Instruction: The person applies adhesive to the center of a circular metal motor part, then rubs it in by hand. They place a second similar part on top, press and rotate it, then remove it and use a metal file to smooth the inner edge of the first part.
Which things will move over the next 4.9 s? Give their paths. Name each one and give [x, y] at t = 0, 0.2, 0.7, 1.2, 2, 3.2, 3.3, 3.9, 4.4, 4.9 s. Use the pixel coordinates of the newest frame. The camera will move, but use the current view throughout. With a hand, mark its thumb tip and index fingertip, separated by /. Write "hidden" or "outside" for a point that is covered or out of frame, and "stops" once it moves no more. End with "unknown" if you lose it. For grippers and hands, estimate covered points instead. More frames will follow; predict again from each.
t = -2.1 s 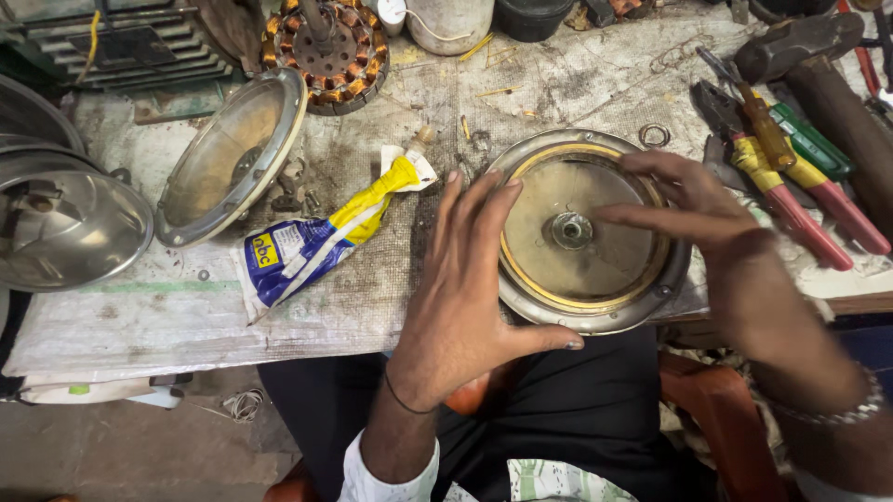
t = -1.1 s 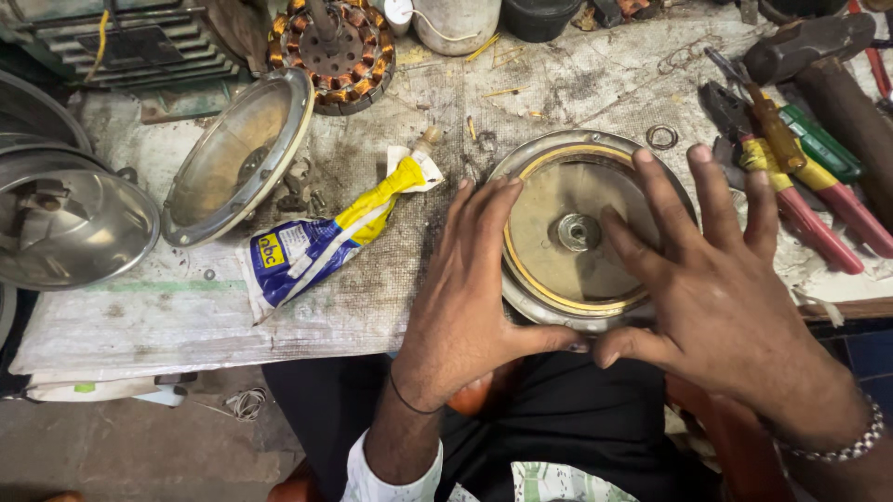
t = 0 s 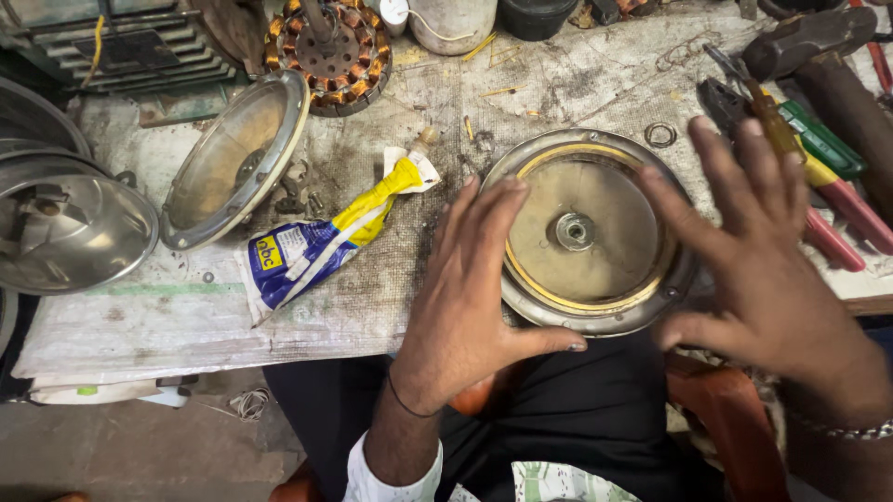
round metal motor cover: [576, 231] [569, 201] stops
blue and yellow nbc tube: [333, 237] [333, 237] [333, 237] [333, 237] [333, 237] [328, 230] [327, 225] [366, 208] [382, 220] [413, 232]
left hand: [581, 349]/[519, 186] [583, 345]/[565, 218] [567, 310]/[542, 248] [533, 298]/[519, 232] [536, 297]/[514, 228] [387, 207]/[371, 166] [384, 204]/[364, 165] [414, 199]/[399, 150] [430, 218]/[428, 158] [471, 242]/[475, 184]
right hand: [659, 341]/[648, 188] [684, 264]/[717, 162] [812, 247]/[833, 179] [711, 403]/[738, 352] [727, 350]/[736, 343] [757, 357]/[756, 339] [764, 350]/[762, 329] [742, 214]/[713, 187] [714, 174]/[705, 141] [592, 183]/[579, 129]

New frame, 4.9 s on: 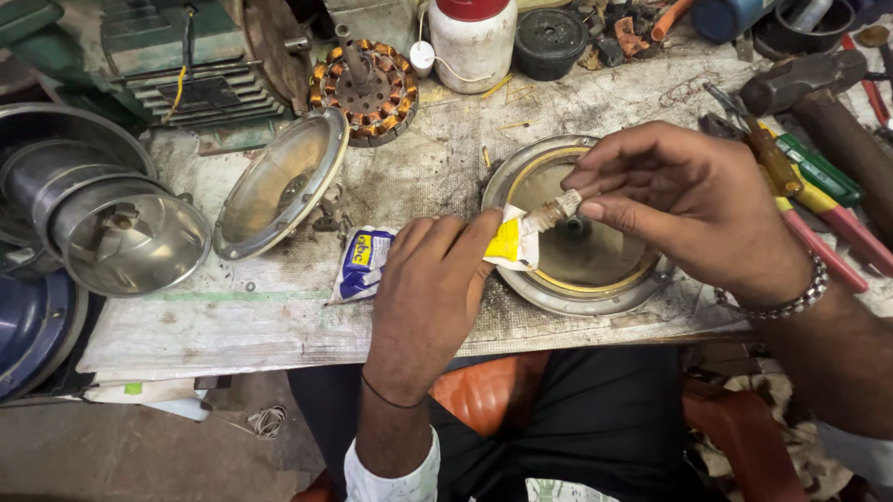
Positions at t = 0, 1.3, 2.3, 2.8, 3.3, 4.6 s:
brass-colored metal ring: [583, 223] [583, 223] [583, 223] [583, 223] [580, 222] [566, 188]
blue and yellow nbc tube: [440, 251] [443, 251] [365, 243] [361, 252] stops
pliers with red and yellow handles: [806, 209] [806, 209] [806, 209] [806, 209] [806, 209] [739, 179]
amber-handled screwdriver: [765, 149] [765, 149] [765, 149] [770, 148] [811, 145] [811, 145]
left hand: [490, 262]/[494, 210] [499, 256]/[513, 214] [407, 240]/[404, 184] [573, 289]/[563, 231] [600, 327]/[569, 291] [557, 217]/[534, 181]
right hand: [600, 210]/[587, 163] [579, 222]/[591, 163] [706, 150]/[753, 95] [788, 180]/[822, 153] [770, 231]/[810, 224] [713, 242]/[738, 196]

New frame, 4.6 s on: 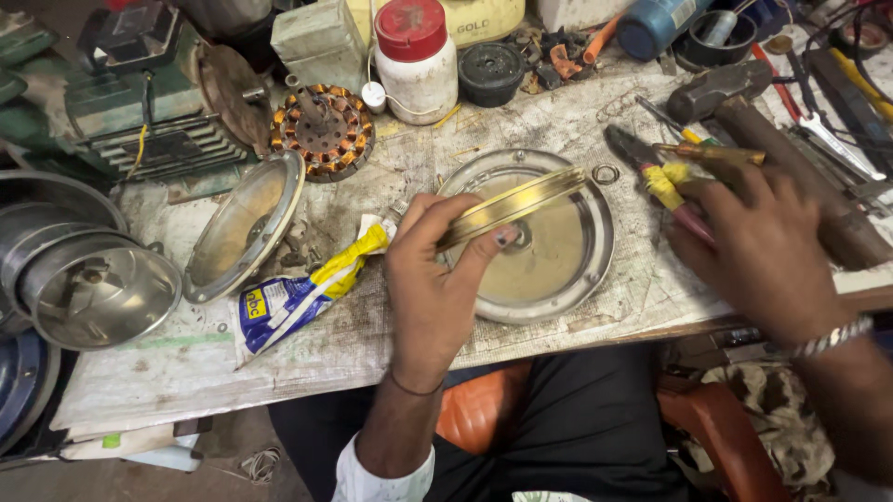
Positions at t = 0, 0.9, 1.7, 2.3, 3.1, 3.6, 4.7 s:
brass-colored metal ring: [511, 208] [459, 246] [486, 239] [477, 245] [494, 231] [507, 231] [487, 247]
flat dark gray abrasive file: hidden hidden [719, 215] [716, 182] [504, 305] [546, 276] [531, 268]
pliers with red and yellow handles: [667, 185] [640, 211] stops
left hand: [510, 235]/[485, 203] [437, 254]/[406, 226] [462, 243]/[468, 190] [447, 248]/[455, 201] [480, 253]/[475, 199] [502, 266]/[507, 214] [483, 256]/[458, 248]
right hand: [670, 243]/[687, 197] [636, 195]/[661, 159] [708, 227]/[691, 188] [710, 196]/[725, 149] [510, 334]/[505, 297] [527, 335]/[520, 301] [519, 325]/[521, 287]

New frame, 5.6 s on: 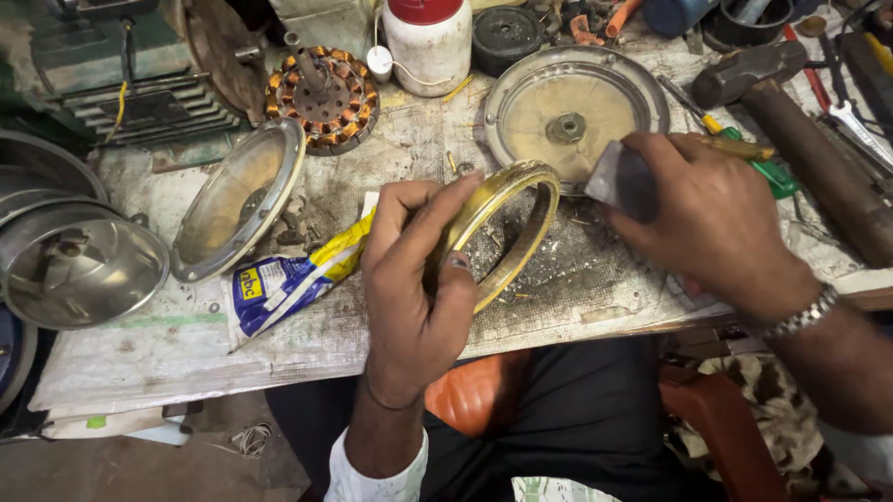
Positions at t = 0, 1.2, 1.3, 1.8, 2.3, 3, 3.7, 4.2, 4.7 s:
brass-colored metal ring: [498, 237] [516, 220] [525, 217] [545, 215] [540, 217] [522, 210] [495, 205] [531, 216] [560, 223]
flat dark gray abrasive file: [624, 181] [575, 232] [550, 245] [536, 261] hidden hidden [535, 255] [564, 230] [570, 260]
left hand: [456, 258]/[467, 186] [476, 251]/[479, 199] [487, 255]/[492, 207] [510, 266]/[516, 224] [503, 273]/[510, 231] [476, 255]/[478, 212] [447, 243]/[433, 194] [492, 277]/[476, 236] [525, 273]/[512, 242]
right hand: [612, 220]/[638, 141] [563, 279]/[555, 237] [548, 291]/[535, 256] [535, 294]/[526, 268] [536, 303]/[529, 281] [513, 293]/[505, 258] [514, 309]/[515, 251] [557, 282]/[545, 232] [543, 302]/[551, 264]

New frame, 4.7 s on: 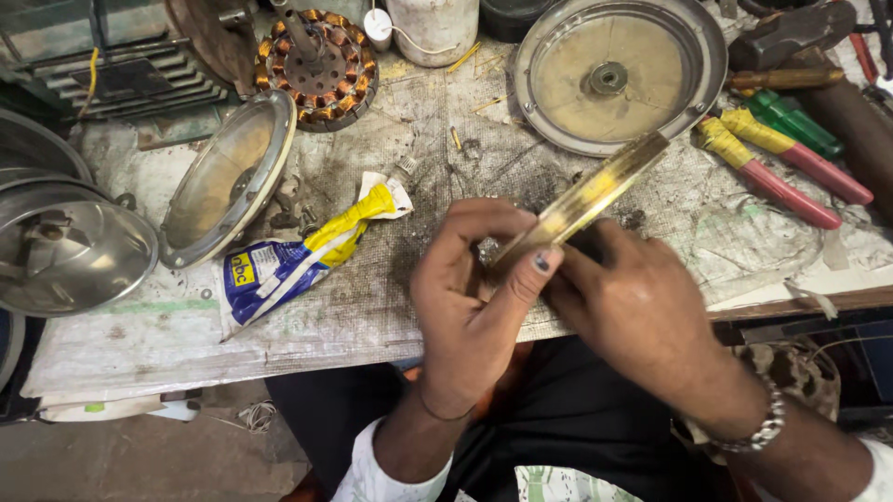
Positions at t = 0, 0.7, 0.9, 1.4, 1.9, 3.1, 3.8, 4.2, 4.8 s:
brass-colored metal ring: [576, 205] [605, 193] [606, 191] [597, 191] [586, 186] [597, 196] [594, 194] [584, 203] [558, 195]
flat dark gray abrasive file: [583, 244] hidden hidden hidden [584, 215] hidden hidden [636, 254] [633, 231]
left hand: [537, 259]/[523, 225] [542, 254]/[550, 226] [543, 257]/[550, 235] [540, 262]/[546, 233] [527, 259]/[535, 226] [543, 264]/[546, 230] [528, 257]/[536, 227] [506, 257]/[521, 184] [498, 235]/[487, 167]
right hand: [553, 288]/[562, 248] [572, 286]/[567, 241] [575, 282]/[577, 250] [590, 266]/[580, 244] [582, 270]/[579, 254] [594, 277]/[580, 247] [570, 295]/[552, 264] [645, 228]/[587, 216] [652, 236]/[663, 202]

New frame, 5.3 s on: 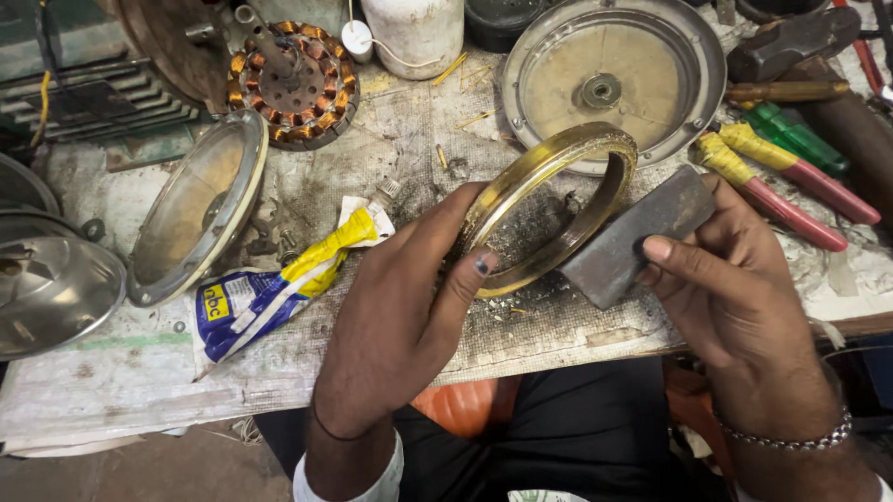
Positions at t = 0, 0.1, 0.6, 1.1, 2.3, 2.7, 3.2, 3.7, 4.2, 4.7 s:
brass-colored metal ring: [547, 211] [547, 210] [563, 208] [578, 196] [583, 194] [598, 202] [587, 195] [594, 204] [615, 226] [585, 213]
flat dark gray abrasive file: [639, 237] [641, 234] [583, 291] [608, 251] [577, 250] hidden hidden hidden hidden hidden
left hand: [487, 256]/[467, 185] [487, 256]/[467, 184] [517, 275]/[494, 206] [521, 271]/[504, 208] [545, 266]/[535, 198] [555, 275]/[544, 204] [548, 270]/[540, 207] [548, 281]/[544, 218] [551, 295]/[564, 225] [519, 283]/[527, 220]
right hand: [662, 243]/[666, 197] [658, 242]/[675, 211] [593, 328]/[582, 294] [596, 288]/[600, 214] [561, 289]/[564, 256] [578, 288]/[581, 255] [577, 283]/[571, 253] [566, 281]/[575, 256] [570, 279]/[580, 254] [553, 287]/[555, 257]

